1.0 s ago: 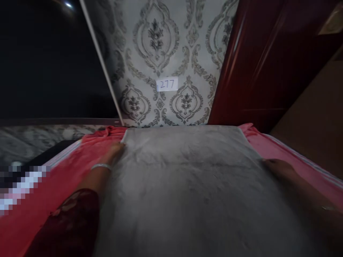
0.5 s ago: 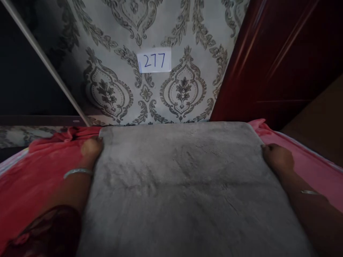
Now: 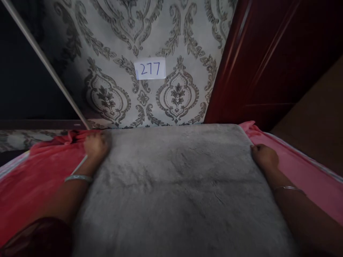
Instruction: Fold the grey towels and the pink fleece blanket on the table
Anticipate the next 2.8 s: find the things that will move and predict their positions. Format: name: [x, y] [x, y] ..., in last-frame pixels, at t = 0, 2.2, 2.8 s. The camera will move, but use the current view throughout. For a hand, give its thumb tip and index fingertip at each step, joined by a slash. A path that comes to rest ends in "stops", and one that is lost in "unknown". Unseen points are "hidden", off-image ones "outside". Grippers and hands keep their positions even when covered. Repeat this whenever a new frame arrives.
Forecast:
plain grey plush towel: [177, 186] outside outside
grey towel with pale band and white tag: hidden [288, 179] outside
left hand: [109, 138]/[105, 136] [106, 211]/[116, 205] [118, 234]/[123, 205]
right hand: [252, 145]/[253, 147] outside outside

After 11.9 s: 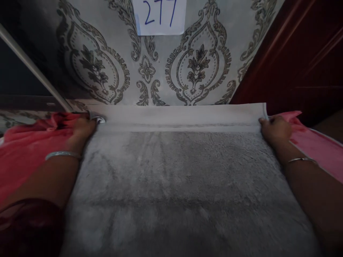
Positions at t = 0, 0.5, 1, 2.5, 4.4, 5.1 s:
grey towel with pale band and white tag: [182, 196] [183, 193] [184, 195] [185, 211] outside outside
left hand: [97, 120]/[92, 120] [90, 121]/[84, 119] [99, 121]/[89, 119] [146, 152]/[147, 140] outside unknown
right hand: [261, 117]/[268, 119] [264, 115]/[268, 118] [260, 118]/[266, 120] [214, 139]/[213, 129] outside unknown

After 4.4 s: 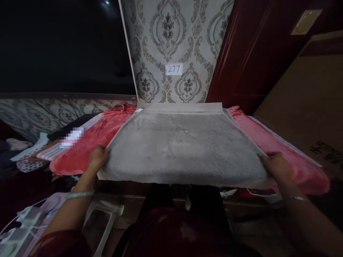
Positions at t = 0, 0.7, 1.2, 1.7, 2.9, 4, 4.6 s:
grey towel with pale band and white tag: [182, 141] [186, 144] [190, 145] [183, 140] [182, 132] [182, 132] [183, 138]
left hand: [110, 149]/[106, 150] [101, 160]/[98, 160] [99, 164]/[95, 161] [136, 137]/[136, 130] [133, 115]/[133, 116] [132, 111]/[132, 111] [149, 114]/[148, 112]
right hand: [260, 152]/[267, 154] [269, 160]/[268, 161] unknown

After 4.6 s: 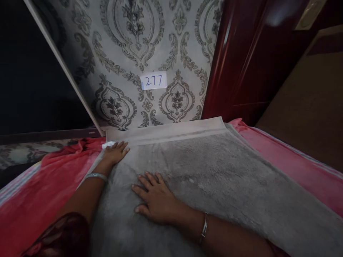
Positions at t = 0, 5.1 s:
grey towel with pale band and white tag: [188, 186] [205, 216]
left hand: [127, 149]/[127, 143] outside
right hand: [131, 211]/[131, 187] outside

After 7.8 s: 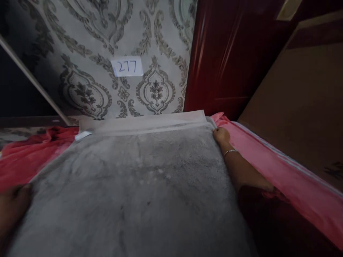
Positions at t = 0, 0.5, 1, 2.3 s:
grey towel with pale band and white tag: [145, 178] [158, 188] [167, 199] [152, 188]
right hand: [212, 131]/[214, 132] [228, 147]/[230, 145] [239, 164]/[235, 154] [241, 158]/[240, 154]

